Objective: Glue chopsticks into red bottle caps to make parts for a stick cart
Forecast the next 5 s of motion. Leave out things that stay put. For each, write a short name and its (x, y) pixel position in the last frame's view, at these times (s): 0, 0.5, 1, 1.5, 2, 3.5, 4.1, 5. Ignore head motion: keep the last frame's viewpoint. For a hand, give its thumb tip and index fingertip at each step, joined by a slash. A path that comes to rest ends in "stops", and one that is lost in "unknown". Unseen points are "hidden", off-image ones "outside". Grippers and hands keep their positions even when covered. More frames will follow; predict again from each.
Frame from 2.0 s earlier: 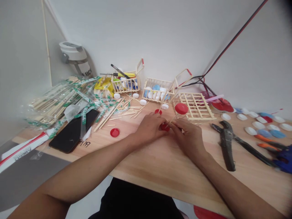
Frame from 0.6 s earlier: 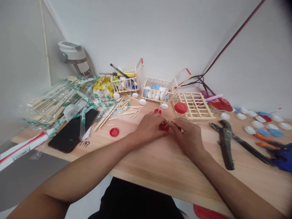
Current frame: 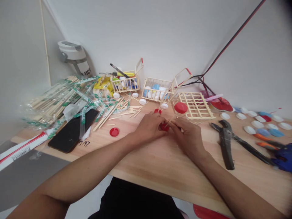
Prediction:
left hand: (170, 132)/(163, 129) (169, 132)/(165, 128) (169, 133)/(165, 127) (167, 134)/(167, 123) stops

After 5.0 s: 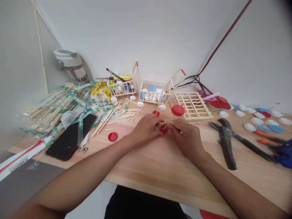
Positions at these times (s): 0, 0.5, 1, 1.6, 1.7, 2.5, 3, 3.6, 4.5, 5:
left hand: (166, 133)/(166, 125) (166, 134)/(165, 124) (165, 134)/(166, 124) (167, 134)/(165, 127) (168, 133)/(164, 129) (167, 133)/(163, 131) stops

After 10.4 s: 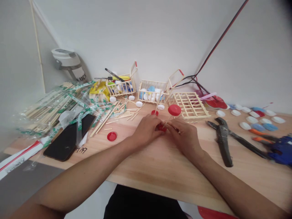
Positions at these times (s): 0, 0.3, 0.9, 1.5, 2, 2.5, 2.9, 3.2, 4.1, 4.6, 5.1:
chopstick with red bottle caps on both ends: (168, 119) (168, 119) (168, 119) (168, 119) (168, 119) (168, 119) (169, 120) (169, 120) (261, 93) (248, 97) (247, 102)
left hand: (165, 131)/(162, 130) (165, 132)/(161, 130) (166, 132)/(162, 130) (165, 132)/(161, 130) (166, 132)/(162, 130) (165, 132)/(162, 131) (166, 132)/(163, 129) (166, 136)/(165, 130) (160, 135)/(161, 125) stops
right hand: (167, 125)/(164, 128) (167, 124)/(164, 128) (167, 125)/(164, 129) (167, 125)/(164, 129) (167, 125)/(164, 129) (167, 125)/(164, 128) (168, 125)/(165, 128) (168, 125)/(165, 129) (238, 107)/(229, 109) (237, 104)/(233, 107) (240, 107)/(236, 112)

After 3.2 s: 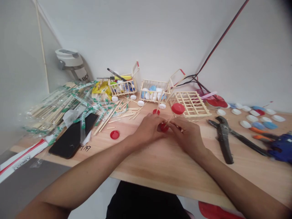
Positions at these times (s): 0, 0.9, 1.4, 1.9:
chopstick with red bottle caps on both ends: (171, 119) (261, 91) (248, 95) (247, 101)
left hand: (167, 134)/(167, 128) (162, 133)/(163, 124) stops
right hand: (169, 123)/(167, 127) (238, 105)/(230, 107) (237, 103)/(233, 105) (240, 105)/(237, 110)

